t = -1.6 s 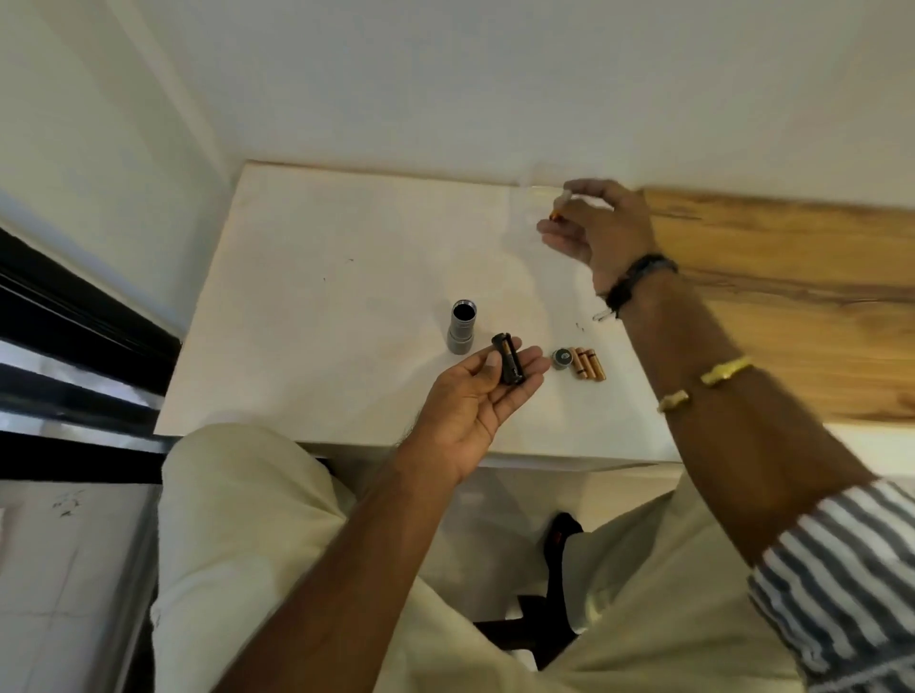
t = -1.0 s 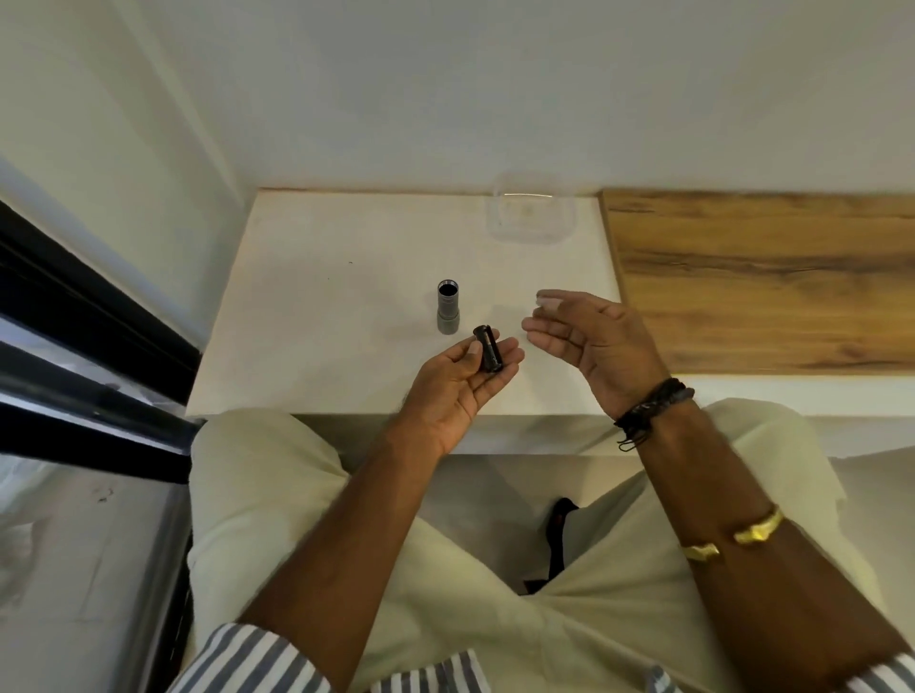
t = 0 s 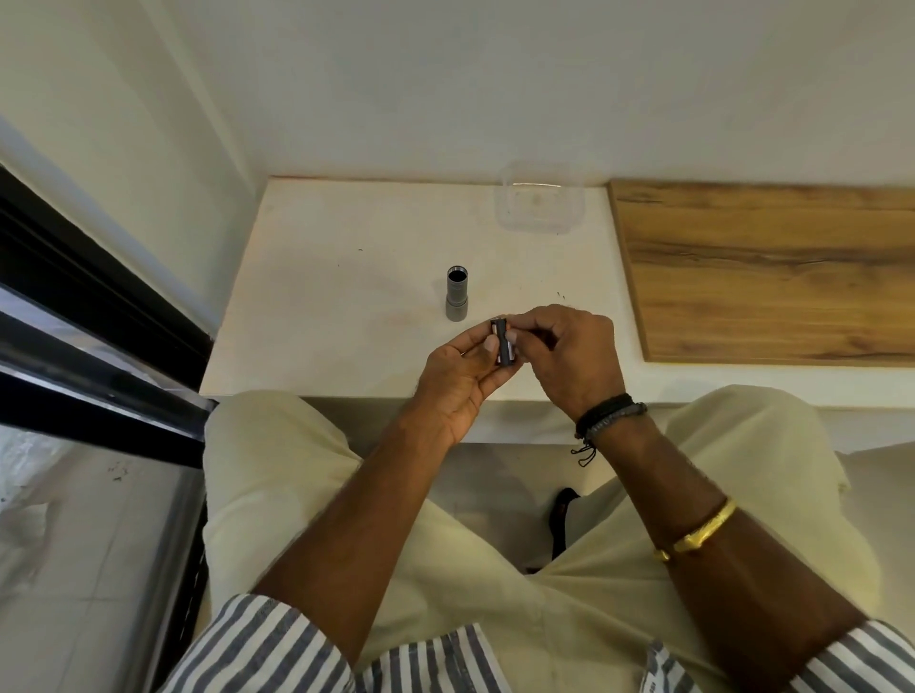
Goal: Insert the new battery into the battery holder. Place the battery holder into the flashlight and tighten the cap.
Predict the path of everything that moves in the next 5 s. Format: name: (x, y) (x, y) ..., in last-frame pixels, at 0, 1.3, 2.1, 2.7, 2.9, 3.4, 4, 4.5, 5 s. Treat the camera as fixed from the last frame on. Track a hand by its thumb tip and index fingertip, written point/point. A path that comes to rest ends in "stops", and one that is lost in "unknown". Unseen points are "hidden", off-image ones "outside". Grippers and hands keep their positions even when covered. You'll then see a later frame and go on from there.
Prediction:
silver flashlight body: (456, 293) (456, 293) (457, 295) (480, 319) (483, 320) (481, 322) (481, 322) (483, 323) (482, 330)
black battery holder: (502, 342) (501, 337) (515, 298) (517, 296) (513, 303) hidden hidden hidden hidden
silver flashlight cap: (545, 318) (545, 318) (545, 318) (545, 318) (545, 318) (545, 318) (546, 311) (512, 318) (506, 324)
silver and orange battery: (510, 344) hidden (516, 304) (519, 297) (511, 306) hidden hidden hidden hidden
left hand: (497, 339)/(507, 325) (494, 341)/(497, 331) (461, 293)/(450, 282) (480, 328)/(473, 306) (482, 329)/(474, 307) (474, 332)/(468, 312) (473, 330)/(466, 312) (471, 337)/(473, 315) (465, 343)/(473, 320)
right hand: (517, 326)/(505, 320) (497, 350)/(500, 319) (531, 303)/(535, 285) (542, 288)/(544, 290) (527, 297)/(530, 302) (563, 299)/(560, 293) (543, 316)/(546, 306) (514, 329)/(513, 308) (512, 333)/(506, 310)

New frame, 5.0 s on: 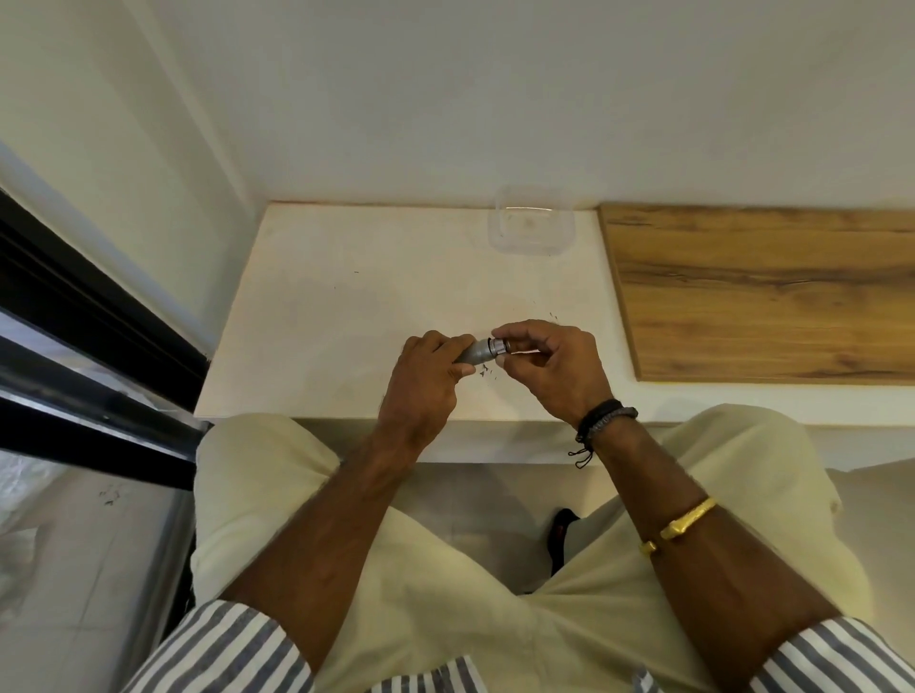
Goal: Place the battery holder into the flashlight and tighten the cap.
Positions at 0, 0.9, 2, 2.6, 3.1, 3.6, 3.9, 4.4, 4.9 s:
right hand: (504, 354)/(499, 332) (494, 342)/(500, 331) (500, 345)/(503, 348) (504, 358)/(499, 339) (509, 329)/(508, 375) (504, 341)/(511, 371) (506, 335)/(505, 364) (505, 342)/(509, 367) (503, 357)/(505, 344)

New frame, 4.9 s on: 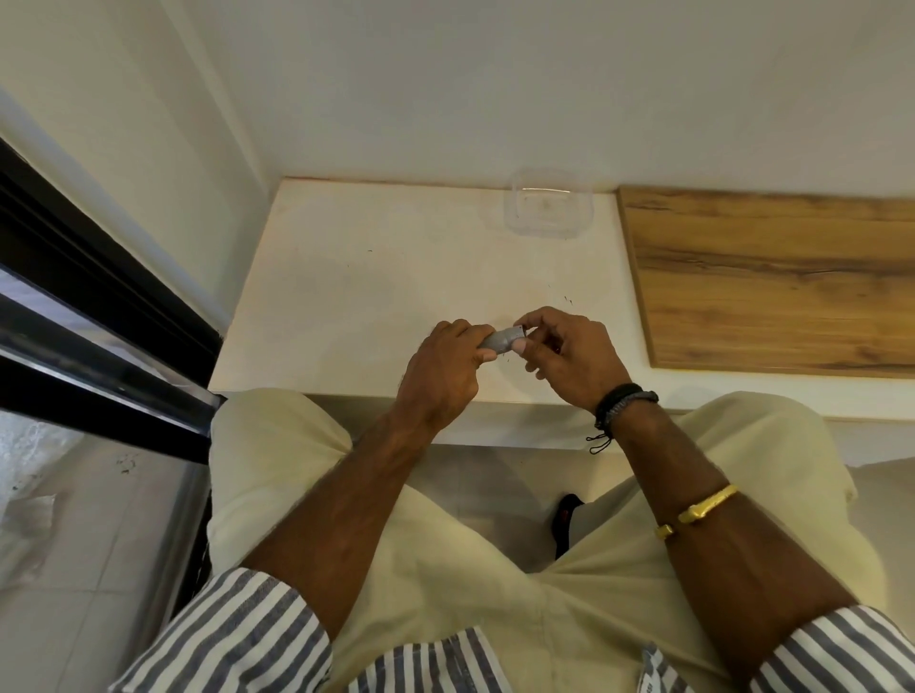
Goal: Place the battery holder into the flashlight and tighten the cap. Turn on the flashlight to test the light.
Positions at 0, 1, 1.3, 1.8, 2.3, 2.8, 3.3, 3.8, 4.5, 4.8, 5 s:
silver flashlight body: (499, 342) (556, 338) (555, 338) (554, 336) (553, 334) (546, 327) (567, 290) (587, 301) (575, 321) (569, 323) (567, 318)
silver flashlight cap: (518, 333) (595, 323) (599, 325) (599, 326) (598, 322) (588, 309) (589, 287) (632, 284) (622, 309) (617, 311) (609, 300)
left hand: (482, 351)/(489, 333) (400, 294)/(448, 303) (387, 291)/(446, 303) (388, 289)/(450, 304) (393, 292)/(451, 304) (393, 289)/(454, 306) (378, 291)/(435, 299) (377, 290)/(436, 301) (379, 289)/(452, 303) (379, 292)/(449, 303) (394, 289)/(449, 305)
right hand: (517, 339)/(519, 326) (594, 318)/(574, 316) (594, 319)/(578, 317) (592, 320)/(576, 317) (593, 318)/(576, 316) (579, 306)/(567, 303) (551, 289)/(566, 270) (605, 274)/(603, 271) (620, 304)/(599, 302) (612, 306)/(595, 307) (605, 295)/(586, 294)

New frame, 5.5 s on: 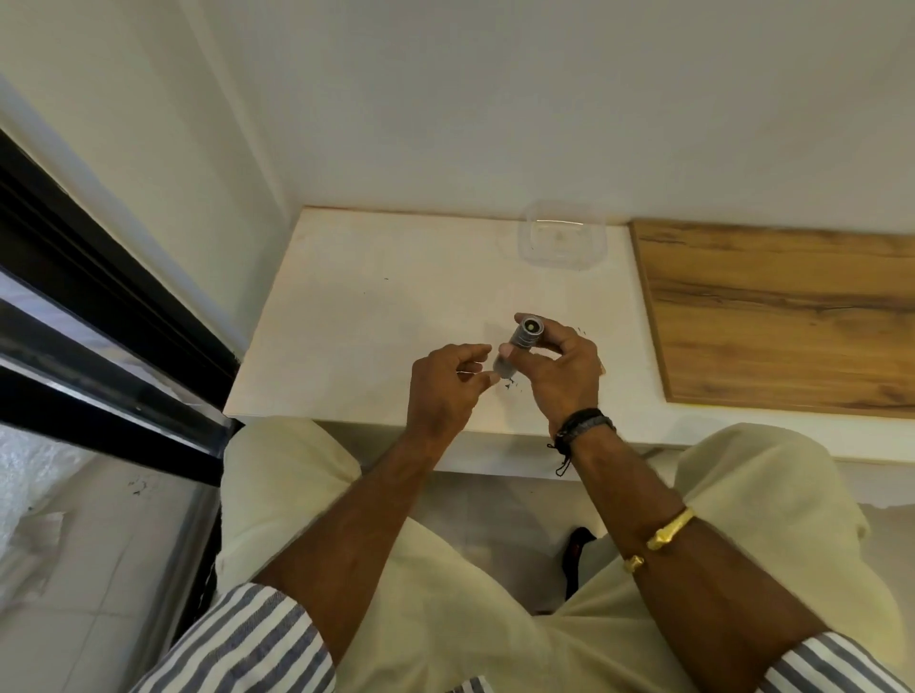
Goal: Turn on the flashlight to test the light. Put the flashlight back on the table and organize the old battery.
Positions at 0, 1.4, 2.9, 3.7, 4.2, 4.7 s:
silver flashlight body: (518, 349) (471, 204) stops
silver flashlight cap: (532, 329) (474, 185) (475, 177) stops
copper battery: hidden hidden (579, 365) (568, 352) (565, 234) (553, 239)
pair of copper batteries: hidden hidden (592, 355) (579, 341) (570, 223) (556, 231)
left hand: (496, 369)/(484, 344) (451, 215)/(465, 203) (572, 360)/(575, 356) (558, 345)/(558, 346) (556, 226)/(554, 226) (542, 231)/(540, 228)
right hand: (504, 349)/(519, 322) (466, 200)/(474, 185) (587, 357)/(599, 348) (583, 340)/(581, 339) (579, 222)/(573, 222) (569, 225)/(565, 221)

